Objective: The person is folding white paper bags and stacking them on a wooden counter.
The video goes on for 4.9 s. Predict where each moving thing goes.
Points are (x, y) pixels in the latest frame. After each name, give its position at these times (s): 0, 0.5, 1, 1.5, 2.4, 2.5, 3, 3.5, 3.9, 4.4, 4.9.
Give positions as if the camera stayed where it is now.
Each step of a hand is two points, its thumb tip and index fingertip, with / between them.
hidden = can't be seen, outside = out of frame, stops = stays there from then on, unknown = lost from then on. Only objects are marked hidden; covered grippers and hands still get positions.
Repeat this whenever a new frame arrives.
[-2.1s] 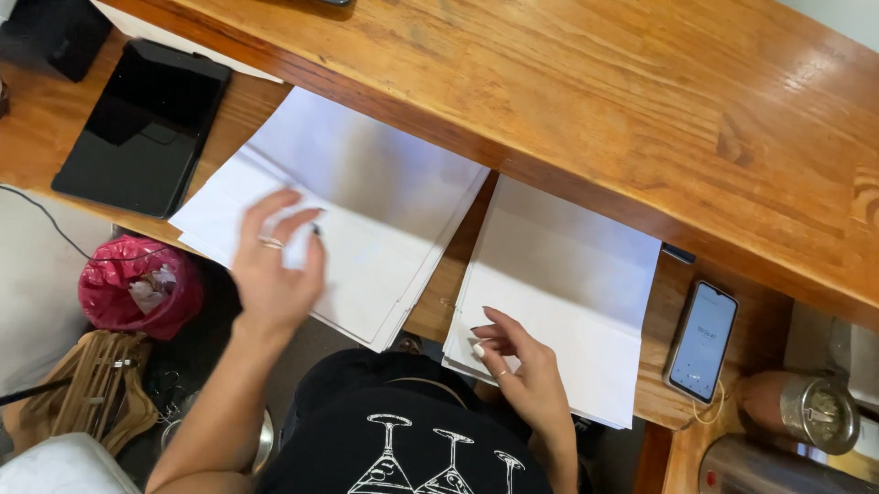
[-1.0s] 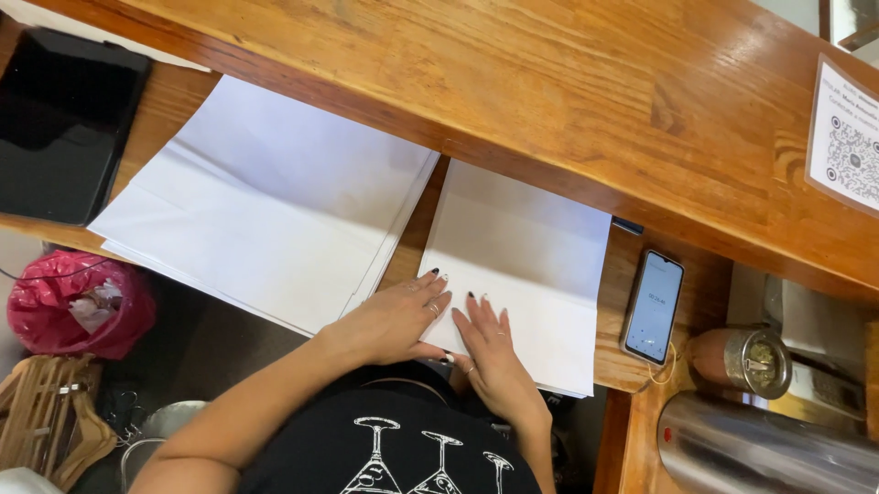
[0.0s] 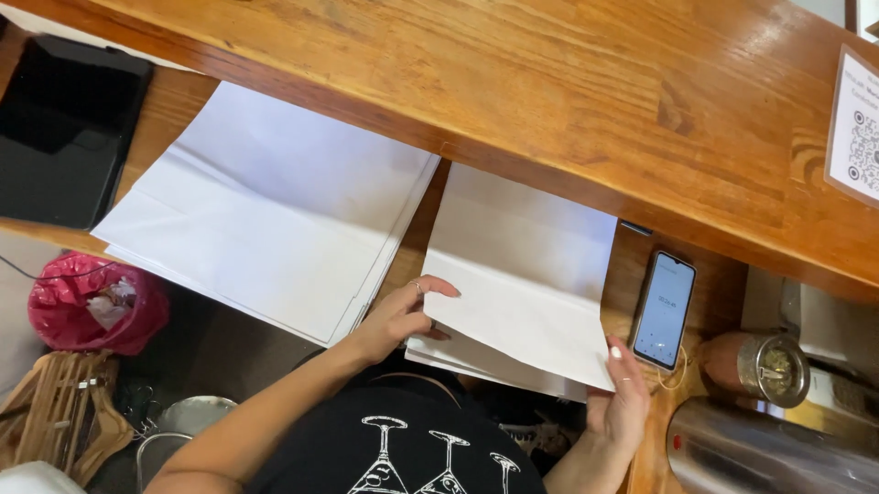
white paper bag: (519, 270) (513, 287) (501, 293) (304, 216) (280, 214) (283, 215) (270, 207) stops
white paper bag: (481, 361) (481, 361) (481, 361) (481, 361) (481, 361) (481, 361) (481, 361) (517, 272) (527, 275) (523, 277) (519, 270)
left hand: (426, 323)/(456, 299) (414, 298)/(400, 228) (417, 322)/(427, 298) (248, 258)/(234, 219) (195, 239)/(184, 282) (182, 243)/(112, 236) (379, 314)/(376, 261) (442, 363)/(438, 293) (448, 361)/(446, 288) (443, 353)/(446, 299) (444, 308)/(439, 312)
right hand: (606, 356)/(612, 341) (567, 396)/(570, 365) (545, 361)/(546, 334) (500, 323)/(495, 294) (464, 332)/(455, 321) (462, 336)/(457, 321) (525, 330)/(552, 305) (565, 346)/(604, 316) (566, 349)/(608, 333) (584, 357)/(604, 333) (627, 376)/(632, 353)

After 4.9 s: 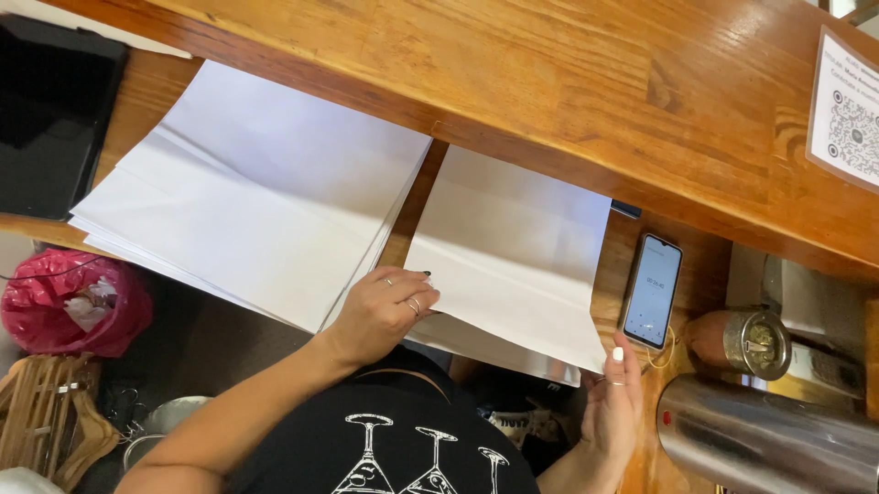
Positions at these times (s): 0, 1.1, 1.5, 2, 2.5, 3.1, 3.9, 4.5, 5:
white paper bag: (508, 255) (526, 294) (431, 250) (262, 212) (259, 200) stops
white paper bag: (494, 351) (494, 351) (494, 351) (494, 351) (494, 351) (514, 263) (516, 267) (526, 254) (509, 256)
left hand: (434, 294)/(429, 299) (416, 344)/(412, 348) (303, 294)/(328, 275) (113, 277)/(101, 228) (255, 276)/(245, 245) (429, 336)/(437, 295) (442, 329)/(430, 302) (438, 298)/(424, 275) (407, 316)/(436, 279)
right hand: (615, 358)/(619, 335) (574, 353)/(603, 316) (513, 290)/(526, 257) (380, 246)/(379, 218) (381, 251)/(395, 216) (455, 340)/(472, 293) (467, 338)/(473, 295) (613, 347)/(685, 340) (592, 320)/(588, 302)

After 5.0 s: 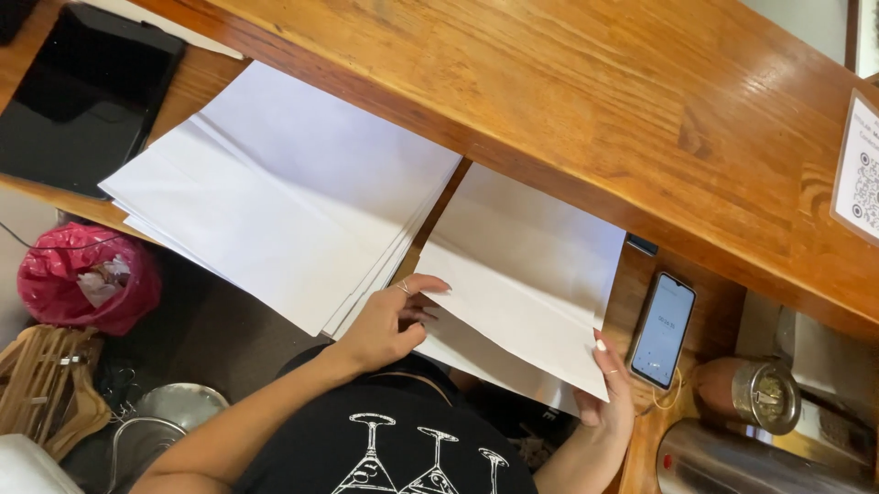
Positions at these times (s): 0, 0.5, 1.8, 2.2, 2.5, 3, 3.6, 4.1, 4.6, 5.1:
white paper bag: (522, 277) (530, 289) (296, 193) (296, 193) (296, 193) (296, 193) (296, 193) (296, 193) hidden hidden
white paper bag: (494, 368) (494, 368) (494, 368) (521, 283) (523, 283) (522, 283) (516, 290) (483, 291) (304, 208) (299, 203)
left hand: (416, 325)/(448, 292) (427, 299)/(439, 256) (179, 199)/(113, 152) (436, 362)/(453, 306) (447, 364)/(459, 301) (432, 347)/(458, 292) (435, 311)/(441, 284) (375, 290)/(384, 264) (124, 192)/(77, 148) (214, 132)/(208, 139)
right hand: (596, 350)/(593, 333) (564, 375)/(600, 353) (498, 353)/(496, 328) (586, 371)/(610, 364) (583, 380)/(597, 375) (591, 378)/(602, 374) (570, 388)/(585, 371) (547, 346)/(563, 318) (402, 241)/(411, 217) (407, 264)/(433, 235)

